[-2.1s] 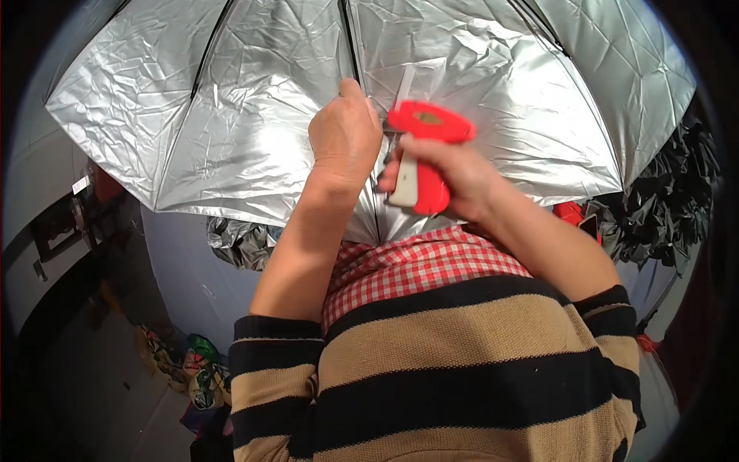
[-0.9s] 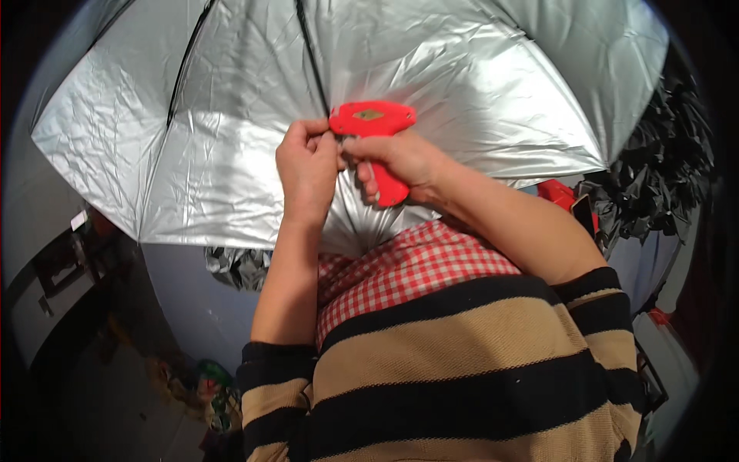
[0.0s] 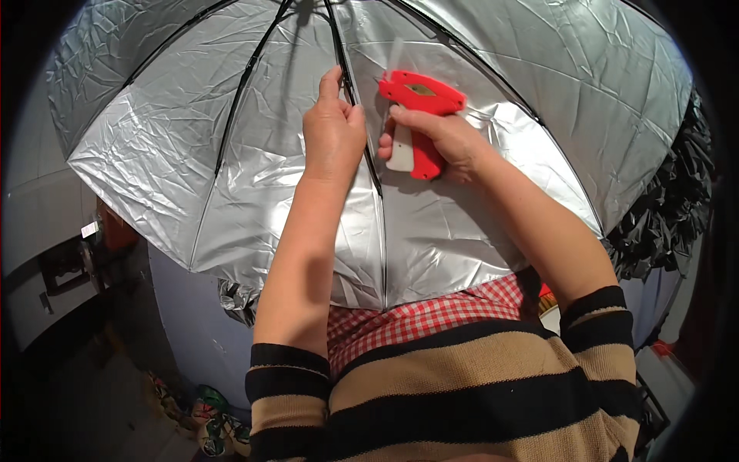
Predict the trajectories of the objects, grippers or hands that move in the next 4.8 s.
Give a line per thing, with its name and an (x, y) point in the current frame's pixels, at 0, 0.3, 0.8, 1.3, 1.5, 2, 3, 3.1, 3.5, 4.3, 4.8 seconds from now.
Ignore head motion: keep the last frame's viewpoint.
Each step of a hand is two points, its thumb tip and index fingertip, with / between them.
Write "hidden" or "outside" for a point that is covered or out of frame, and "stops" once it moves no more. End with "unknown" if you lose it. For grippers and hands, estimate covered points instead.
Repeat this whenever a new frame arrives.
red tagging gun: (418, 119) (401, 96) (403, 99) (407, 95) (406, 93) (401, 91) (409, 212) (405, 220) (407, 227) (404, 219) (456, 177)
silver-lined black umbrella: (346, 98) (348, 102) (349, 112) (355, 114) (352, 114) (358, 112) (356, 170) (355, 172) (357, 180) (358, 174) (351, 123)
left hand: (359, 108)/(339, 75) (358, 116)/(346, 84) (360, 119)/(345, 86) (360, 119)/(345, 87) (359, 118)/(345, 87) (359, 116)/(349, 86) (364, 198)/(358, 195) (363, 200)/(357, 196) (362, 201)/(357, 198) (361, 199)/(358, 197) (255, 196)/(233, 177)
right hand: (395, 107)/(388, 117) (373, 93)/(372, 101) (383, 92)/(377, 107) (386, 84)/(379, 105) (386, 82)/(379, 103) (374, 86)/(370, 101) (391, 207)/(382, 216) (388, 209)/(380, 219) (386, 220)/(380, 227) (386, 212)/(378, 228) (423, 184)/(416, 189)

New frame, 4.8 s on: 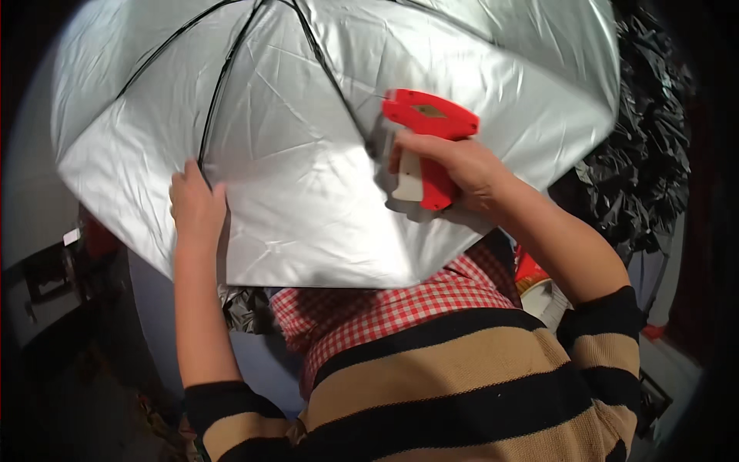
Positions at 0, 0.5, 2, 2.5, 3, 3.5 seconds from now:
red tagging gun: (427, 143) (373, 74) (366, 74) (393, 211) (381, 200) (381, 203)
silver-lined black umbrella: (323, 104) (311, 72) (326, 94) (337, 148) (335, 165) (335, 168)
left hand: (226, 177)/(205, 157) (333, 92)/(318, 68) (330, 93)/(324, 74) (345, 168)/(329, 166) (337, 183)/(331, 181) (334, 183)/(331, 183)
right hand: (394, 149)/(387, 159) (345, 73)/(341, 83) (339, 71)/(336, 87) (377, 198)/(369, 210) (361, 195)/(357, 203) (363, 201)/(357, 213)

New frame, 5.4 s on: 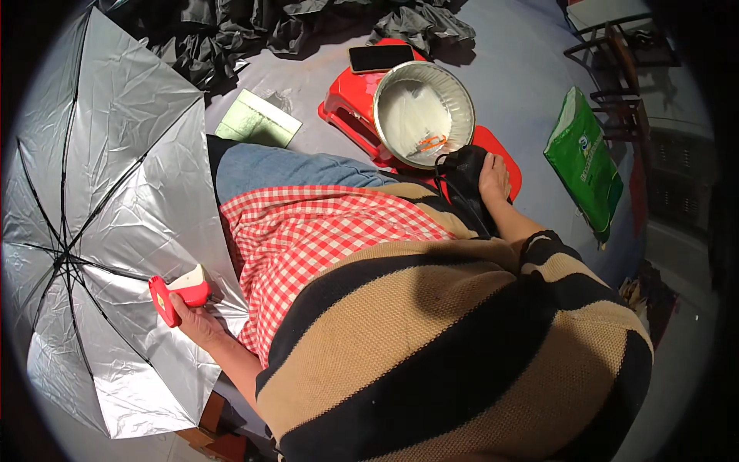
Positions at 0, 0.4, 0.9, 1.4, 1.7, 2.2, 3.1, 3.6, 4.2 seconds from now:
red tagging gun: (177, 296) (178, 295) (179, 297) (183, 294) (189, 292) (189, 288) (110, 182) (118, 142) (429, 112)
silver-lined black umbrella: (104, 237) (104, 237) (104, 237) (104, 237) (104, 237) (104, 237) (104, 277) (112, 273) (107, 255)
left hand: (171, 296)/(169, 288) (172, 296)/(170, 287) (173, 297)/(171, 289) (176, 293)/(173, 285) (180, 292)/(178, 283) (184, 286)/(180, 280) (185, 286)/(181, 283) (179, 301)/(180, 293) (191, 271)/(181, 267)
right hand: (488, 154)/(493, 159) (489, 154)/(494, 158) (488, 154)/(494, 158) (494, 149)/(499, 152) (496, 147)/(502, 148) (312, 96)/(294, 84) (122, 203)/(118, 190) (120, 145)/(114, 125) (415, 125)/(433, 112)

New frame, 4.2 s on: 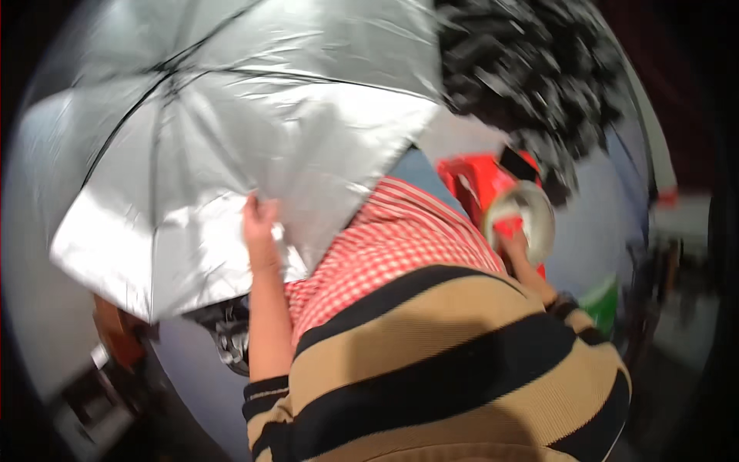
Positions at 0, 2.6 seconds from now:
silver-lined black umbrella: (214, 121) outside
left hand: (271, 204)/(256, 192) (247, 231)/(254, 199)
right hand: (493, 230)/(509, 229) (347, 41)/(338, 41)

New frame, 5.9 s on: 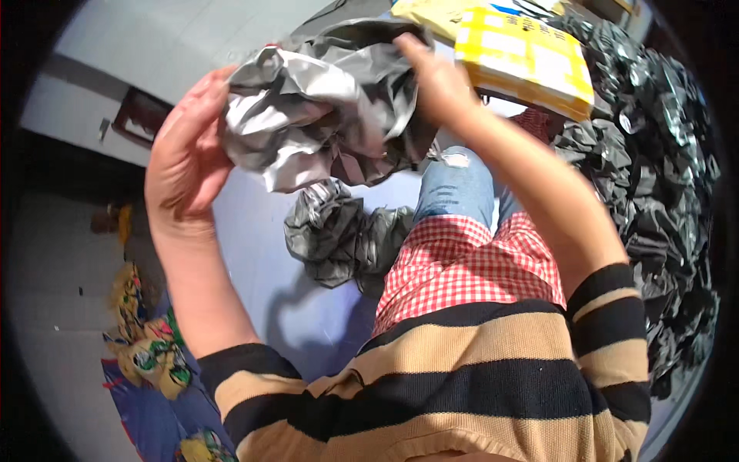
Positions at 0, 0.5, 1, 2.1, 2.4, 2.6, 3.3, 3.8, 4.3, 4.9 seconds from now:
silver-lined black umbrella: (329, 106) (413, 93) (473, 170) (464, 192) (515, 128) hidden hidden hidden (615, 1) hidden
left hand: (224, 89)/(239, 73) (148, 95)/(148, 96) outside (465, 144)/(465, 142) (471, 62)/(473, 52) (571, 168)/(568, 131) (639, 226)/(631, 250) (583, 188)/(577, 175) (356, 48)/(359, 39) (352, 16)/(332, 6)

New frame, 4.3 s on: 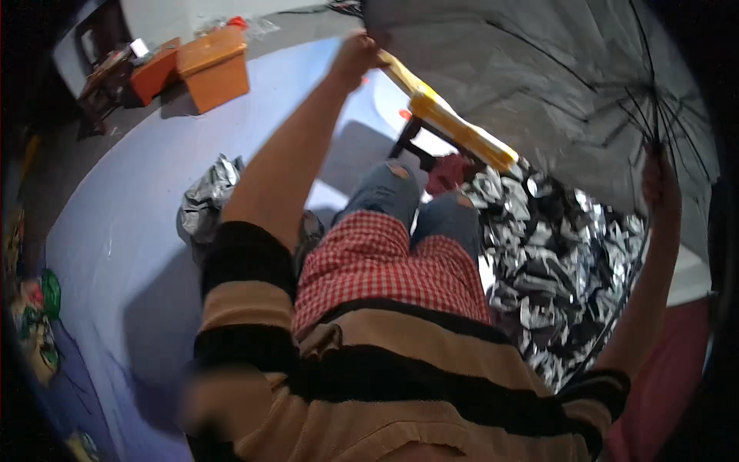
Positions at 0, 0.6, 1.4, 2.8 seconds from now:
silver-lined black umbrella: (589, 98) (614, 125) (603, 121) (640, 157)
left hand: (379, 44)/(379, 39) (401, 19)/(382, 4) (437, 2)/(417, 5) (582, 275)/(571, 292)
right hand: (662, 152)/(647, 146) (668, 153)/(656, 154) (668, 155)/(657, 154) (665, 111)/(663, 114)

